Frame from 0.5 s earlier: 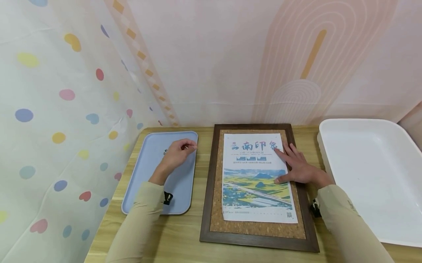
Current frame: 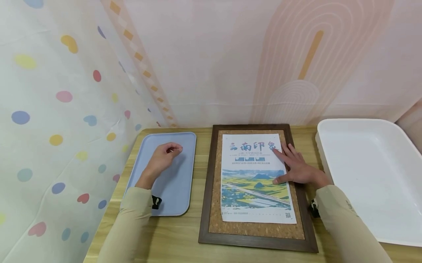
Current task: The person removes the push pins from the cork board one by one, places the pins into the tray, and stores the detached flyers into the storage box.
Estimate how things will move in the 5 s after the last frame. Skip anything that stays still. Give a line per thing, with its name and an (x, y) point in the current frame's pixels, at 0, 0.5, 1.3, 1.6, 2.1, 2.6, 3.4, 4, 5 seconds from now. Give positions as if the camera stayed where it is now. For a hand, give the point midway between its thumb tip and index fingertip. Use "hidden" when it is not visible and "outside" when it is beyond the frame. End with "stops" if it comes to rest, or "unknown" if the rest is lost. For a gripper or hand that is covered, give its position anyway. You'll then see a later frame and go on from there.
small metal push pin: (181, 150) (166, 151) (159, 155) (160, 156) stops
left hand: (172, 149) (158, 151) (149, 154) (150, 155) (151, 157) (151, 157) (156, 148) (198, 156) (213, 155)

